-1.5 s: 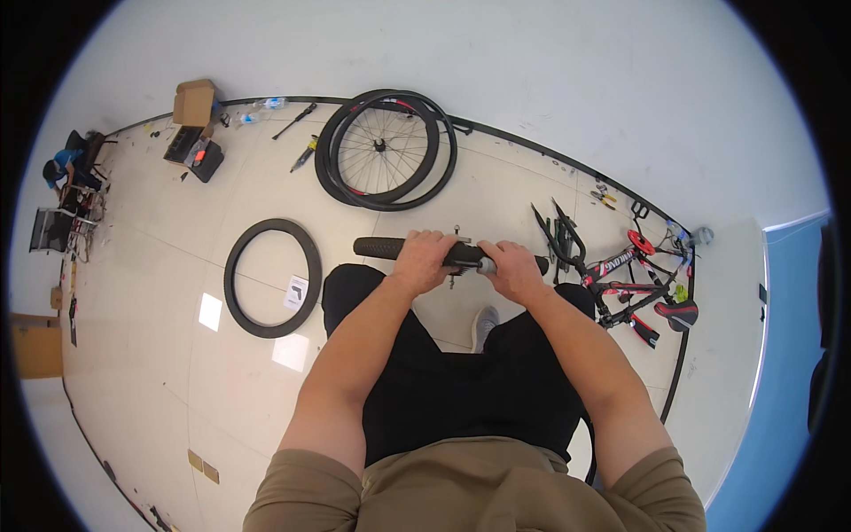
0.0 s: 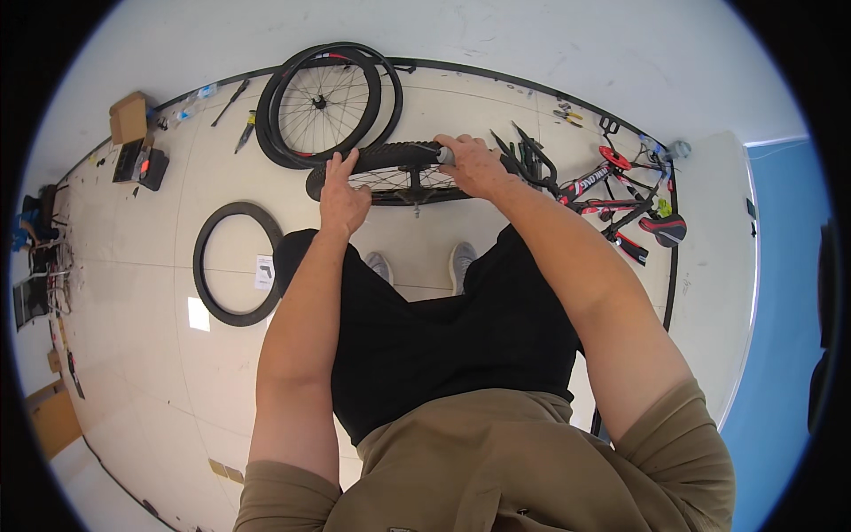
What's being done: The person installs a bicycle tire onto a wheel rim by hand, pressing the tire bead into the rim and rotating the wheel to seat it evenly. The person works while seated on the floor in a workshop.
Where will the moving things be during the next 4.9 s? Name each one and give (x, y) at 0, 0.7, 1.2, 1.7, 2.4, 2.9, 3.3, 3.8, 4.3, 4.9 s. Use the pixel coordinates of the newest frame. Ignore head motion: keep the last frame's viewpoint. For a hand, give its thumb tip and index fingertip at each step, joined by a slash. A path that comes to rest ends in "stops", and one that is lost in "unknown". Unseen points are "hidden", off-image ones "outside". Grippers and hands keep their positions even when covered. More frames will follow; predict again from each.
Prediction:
bicycle wheel with knobby black tire: (406, 173) (420, 175) (413, 171) (419, 177) (420, 191) (416, 186) (415, 185) (415, 182) (418, 187) (415, 191)
gray electric screwdriver: (444, 156) (467, 159) (449, 169) (450, 171) (443, 180) (433, 166) (425, 167) (471, 150) (469, 173) (445, 176)
left hand: (363, 187)/(354, 148) (401, 187)/(387, 150) (391, 180)/(382, 151) (413, 191)/(399, 163) (413, 199)/(394, 189) (410, 194)/(391, 190) (413, 194)/(395, 176) (410, 190)/(397, 171) (414, 192)/(397, 169) (418, 194)/(400, 180)
right hand: (442, 170)/(436, 143) (463, 172)/(454, 145) (448, 175)/(437, 135) (443, 180)/(434, 154) (432, 195)/(427, 171) (424, 184)/(433, 171) (415, 186)/(426, 172) (450, 167)/(444, 145) (457, 185)/(450, 160) (438, 191)/(435, 174)

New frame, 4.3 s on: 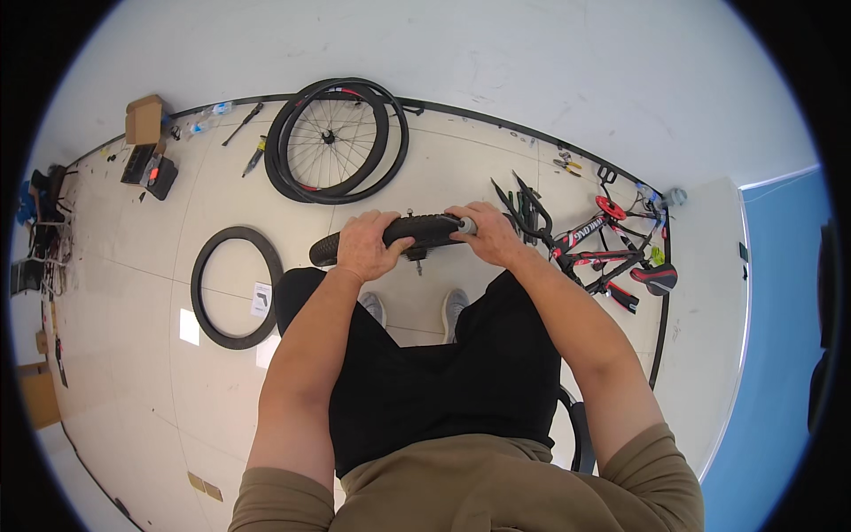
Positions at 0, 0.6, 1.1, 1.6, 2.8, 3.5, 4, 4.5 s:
gray electric screwdriver: (465, 225) (442, 226) (423, 212) (410, 225) (441, 264) (460, 252) (463, 250) (460, 242)
left hand: (412, 241)/(396, 217) (415, 243)/(398, 227) (399, 226)/(383, 219) (387, 238)/(375, 205) (411, 227)/(432, 240) (444, 223)/(450, 232) (443, 226)/(443, 236) (435, 229)/(440, 231)
right hand: (452, 236)/(447, 211) (434, 240)/(432, 224) (415, 228)/(418, 213) (412, 230)/(405, 208) (414, 269)/(432, 251) (433, 266)/(439, 255) (434, 268)/(439, 261) (434, 261)/(438, 253)

